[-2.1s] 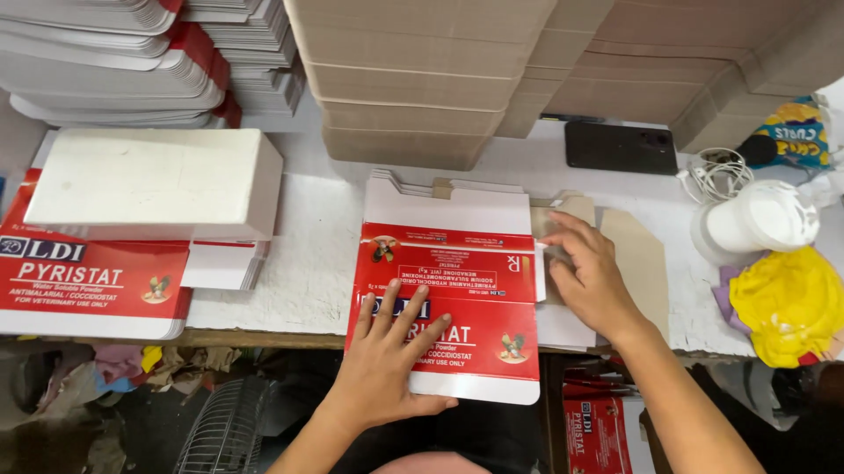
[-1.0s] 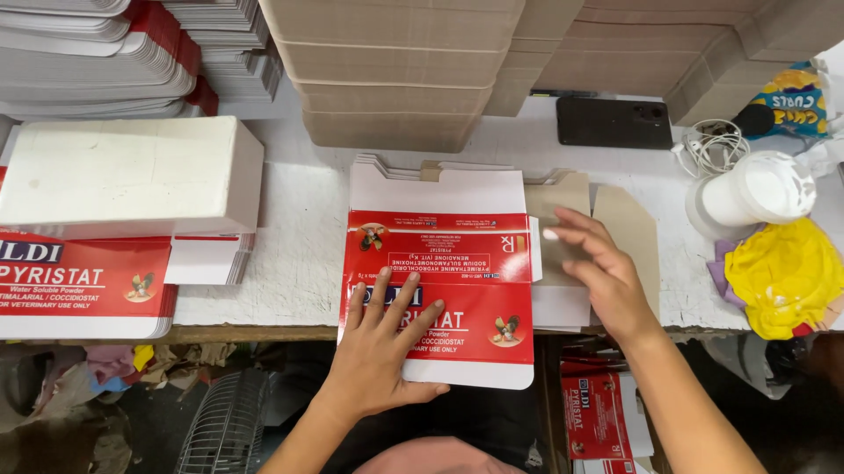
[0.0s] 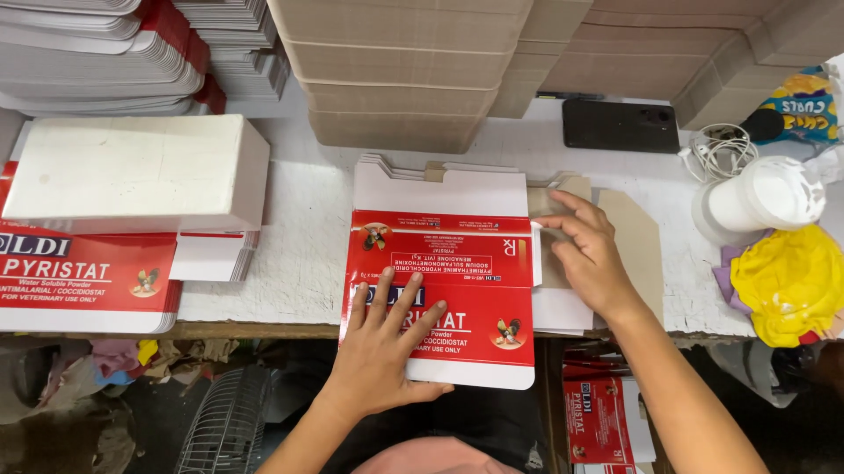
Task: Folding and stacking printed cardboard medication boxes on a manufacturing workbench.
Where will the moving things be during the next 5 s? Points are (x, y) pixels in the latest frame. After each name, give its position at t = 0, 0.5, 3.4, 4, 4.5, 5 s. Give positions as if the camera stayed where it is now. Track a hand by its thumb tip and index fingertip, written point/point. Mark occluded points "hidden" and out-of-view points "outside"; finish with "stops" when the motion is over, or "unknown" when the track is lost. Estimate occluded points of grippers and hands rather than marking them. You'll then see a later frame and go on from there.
red and white Pyristat carton: (459, 280) (457, 273) (437, 286) (483, 359) (483, 359) hidden
red and white Pyristat carton: hidden hidden hidden (422, 264) (404, 246) (458, 270)
left hand: (453, 389)/(441, 303) (453, 387)/(441, 299) (532, 290)/(528, 240) (534, 291)/(528, 272) (431, 272)/(429, 262) (411, 281)/(407, 235)
right hand: (558, 247)/(537, 227) (619, 290)/(606, 257) unknown

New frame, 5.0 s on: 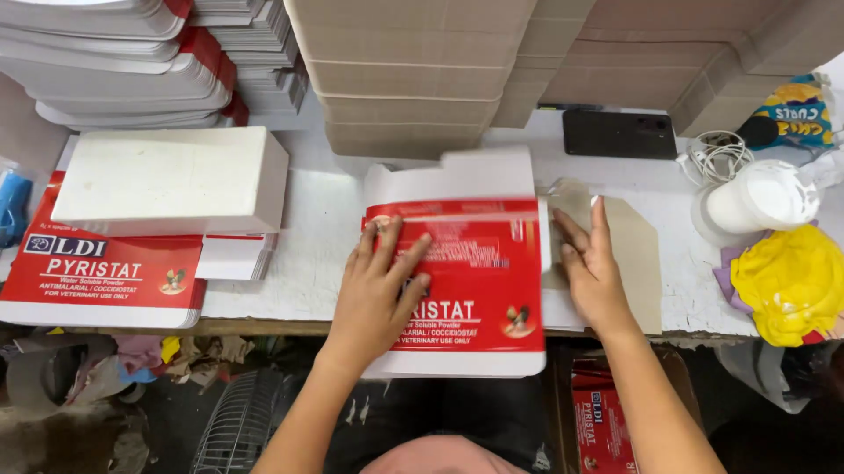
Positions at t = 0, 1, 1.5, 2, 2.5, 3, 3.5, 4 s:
red and white Pyristat carton: (468, 270) (465, 290) (466, 293) (464, 289) stops
left hand: (424, 279)/(421, 236) (445, 398)/(440, 305) (447, 397)/(438, 305) (447, 394)/(439, 303) (441, 392)/(437, 305) (443, 391)/(437, 301) (451, 396)/(437, 298) (536, 240)/(504, 214)
right hand: (559, 249)/(596, 199) (548, 272)/(573, 214) (557, 261)/(539, 244) (620, 304)/(606, 274) (551, 279)/(566, 230) (545, 283)/(572, 238) (542, 278)/(572, 235) (546, 279)/(577, 229)

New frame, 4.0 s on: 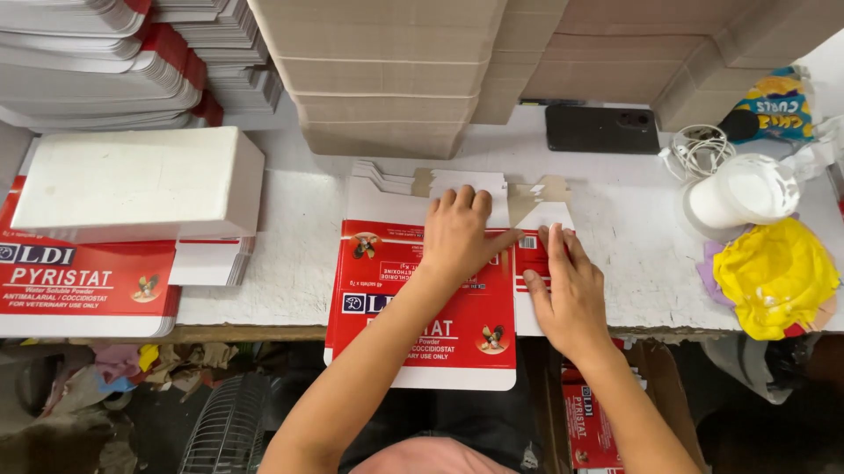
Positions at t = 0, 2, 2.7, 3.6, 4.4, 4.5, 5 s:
red and white Pyristat carton: (451, 282) (450, 279) (485, 349) hidden hidden hidden hidden
red and white Pyristat carton: hidden hidden (417, 278) (457, 281) (455, 283) (454, 283) (454, 297)
left hand: (518, 234)/(486, 208) (527, 295)/(523, 248) (513, 284)/(508, 272) (411, 279)/(415, 231) (417, 290)/(409, 244) (418, 294)/(406, 247) (428, 412)/(432, 311)
right hand: (529, 273)/(558, 223) outside (535, 268)/(555, 219) (558, 244)/(596, 194) (525, 270)/(562, 207) (526, 270)/(564, 206) (534, 283)/(579, 219)

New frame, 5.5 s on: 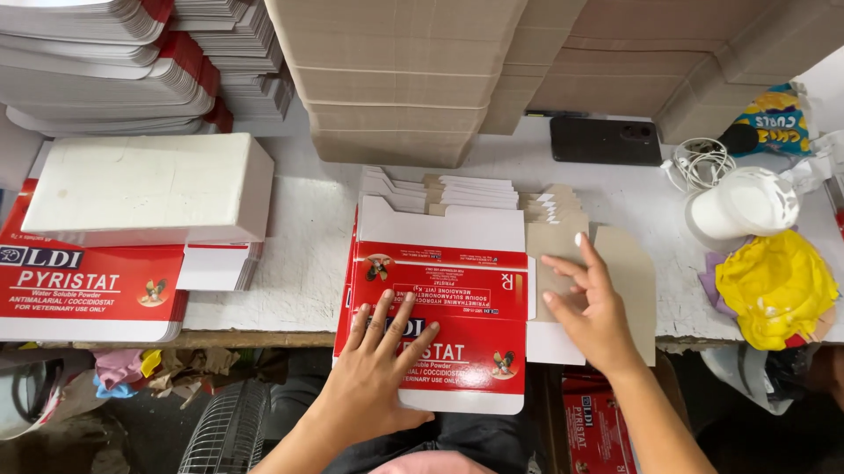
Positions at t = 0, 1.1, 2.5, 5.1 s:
left hand: (431, 420)/(436, 322) (437, 404)/(435, 314) (407, 324)/(395, 264) (531, 304)/(531, 254)
right hand: (548, 294)/(582, 232) (557, 272)/(538, 257) (562, 286)/(578, 231) outside

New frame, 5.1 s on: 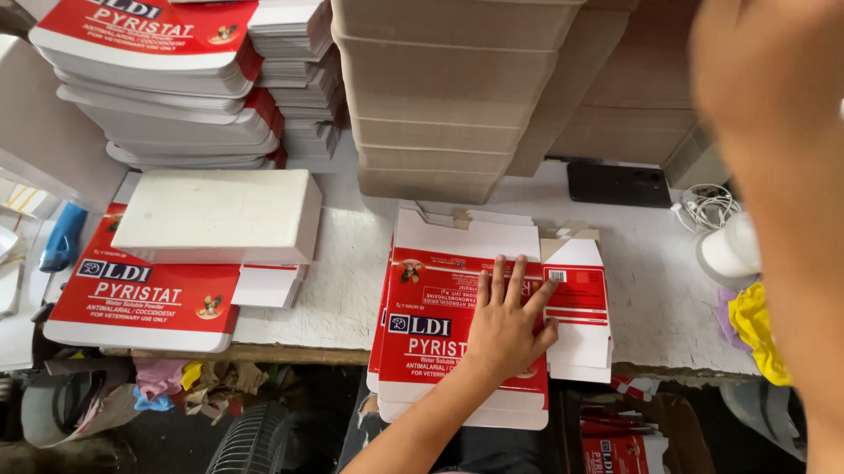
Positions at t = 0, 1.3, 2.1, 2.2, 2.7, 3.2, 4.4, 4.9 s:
red and white Pyristat carton: (488, 316) (519, 348) (519, 348) (519, 348) (519, 348) (519, 348) hidden hidden
red and white Pyristat carton: hidden (429, 277) (492, 305) (492, 305) (492, 318) stops
left hand: (552, 322)/(552, 276) (460, 303)/(457, 255) (457, 329)/(446, 282) (457, 323)/(446, 276) (476, 423)/(479, 333) (483, 425)/(477, 336) (460, 363)/(445, 301) (443, 336)/(429, 283)
right hand: (706, 72)/(725, 20) (548, 287)/(578, 242) (558, 297)/(593, 239) (558, 297)/(592, 240) (564, 303)/(591, 246) (574, 303)/(557, 279) (704, 335)/(707, 284) (576, 318)/(593, 273)

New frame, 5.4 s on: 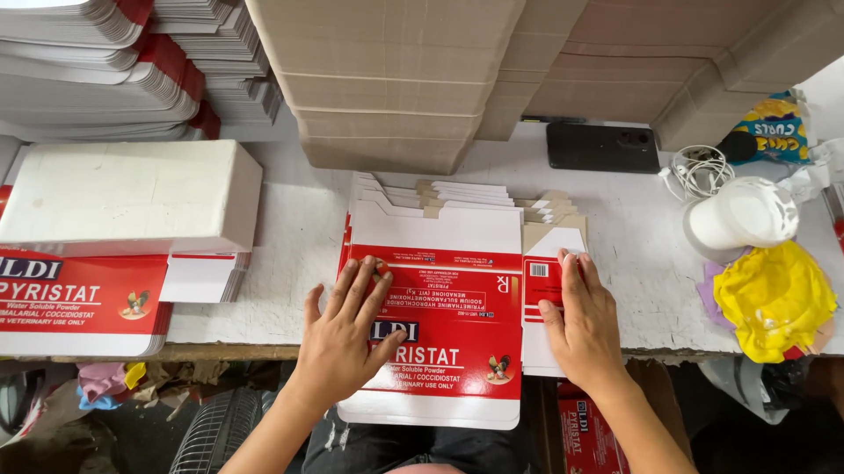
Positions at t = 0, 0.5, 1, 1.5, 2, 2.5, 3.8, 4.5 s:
left hand: (402, 332)/(384, 271) (529, 325)/(530, 267) (536, 321)/(540, 268) (536, 320)/(540, 267) (534, 323)/(538, 269) (534, 323)/(539, 269) (528, 249)/(502, 229) (530, 332)/(504, 239)
right hand: (543, 303)/(570, 254) (545, 298)/(583, 249) (702, 329)/(748, 315) (734, 339)/(738, 339) (737, 350)/(743, 358) (731, 325)/(775, 333) (559, 226)/(563, 187) (557, 222)/(564, 189)

